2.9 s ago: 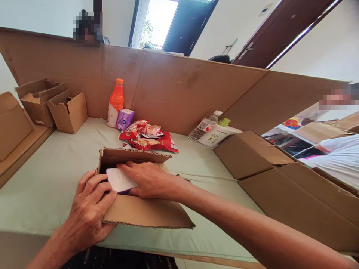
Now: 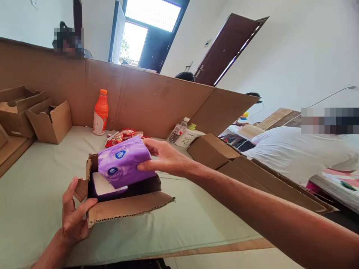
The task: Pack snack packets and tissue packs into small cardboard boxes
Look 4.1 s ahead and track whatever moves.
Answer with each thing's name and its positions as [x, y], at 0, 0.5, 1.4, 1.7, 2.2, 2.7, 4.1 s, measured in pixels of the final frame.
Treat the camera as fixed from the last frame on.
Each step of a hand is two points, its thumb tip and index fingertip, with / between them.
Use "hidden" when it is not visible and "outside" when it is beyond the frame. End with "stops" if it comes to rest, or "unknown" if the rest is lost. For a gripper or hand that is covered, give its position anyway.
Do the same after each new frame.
purple tissue pack: [126, 162] [142, 171] [131, 181] [138, 176] [138, 176] [138, 176] hidden
small cardboard box: [125, 191] [126, 190] [127, 188] [124, 184] [130, 188] [132, 186] [211, 171]
left hand: [91, 207]/[97, 201] [92, 206]/[98, 201] [95, 205]/[99, 200] [92, 199]/[90, 192] [103, 209]/[105, 187] [101, 184]/[89, 160] [174, 157]/[182, 153]
right hand: [138, 167]/[134, 152] [154, 176]/[146, 164] [137, 189]/[131, 177] [148, 168]/[142, 163] [163, 186]/[146, 190] [153, 172]/[154, 144] [221, 189]/[223, 171]

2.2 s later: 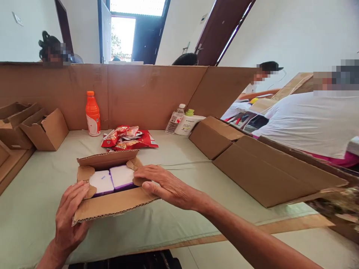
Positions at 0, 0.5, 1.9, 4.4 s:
small cardboard box: [112, 187] [118, 184] [245, 149] [182, 135]
left hand: [91, 209]/[88, 189] [88, 186]/[71, 165] [165, 150]/[174, 145] [52, 130]/[47, 128]
right hand: [142, 181]/[133, 186] [138, 168]/[136, 141] [217, 175]/[218, 157] [145, 197]/[138, 188]

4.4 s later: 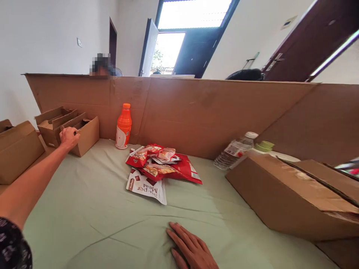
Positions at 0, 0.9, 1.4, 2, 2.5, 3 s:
small cardboard box: [82, 134] [137, 234] [136, 233] [135, 233] [131, 243] [131, 240]
large red snack bag: [160, 171] [160, 171] [157, 170] [258, 145] [128, 215] [123, 214]
left hand: [84, 133]/[80, 130] [80, 254]/[90, 256] unknown
right hand: [174, 249]/[165, 231] [198, 246]/[170, 233] [166, 175]/[159, 168] [245, 169]/[242, 162] [147, 211]/[157, 231] [160, 220]/[162, 233]

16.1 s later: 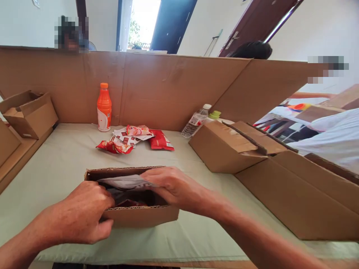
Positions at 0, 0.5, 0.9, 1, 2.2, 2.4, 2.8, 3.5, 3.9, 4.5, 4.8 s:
small cardboard box: [132, 199] [128, 194] hidden hidden [127, 193] [126, 194] [131, 196] [130, 196] [132, 196] [136, 193] [136, 193]
white snack pouch: [128, 187] [117, 190] [117, 195] [117, 195] [119, 191] [117, 191] [125, 193] [123, 190] stops
right hand: [148, 183]/[147, 199] [131, 193]/[128, 201] [130, 195]/[131, 203] [130, 195]/[128, 202] [133, 189]/[140, 187] [134, 190]/[140, 188] [144, 183]/[152, 188] [154, 186]/[144, 183] [160, 196]/[149, 190] [177, 202]/[157, 199] [176, 198]/[160, 196]

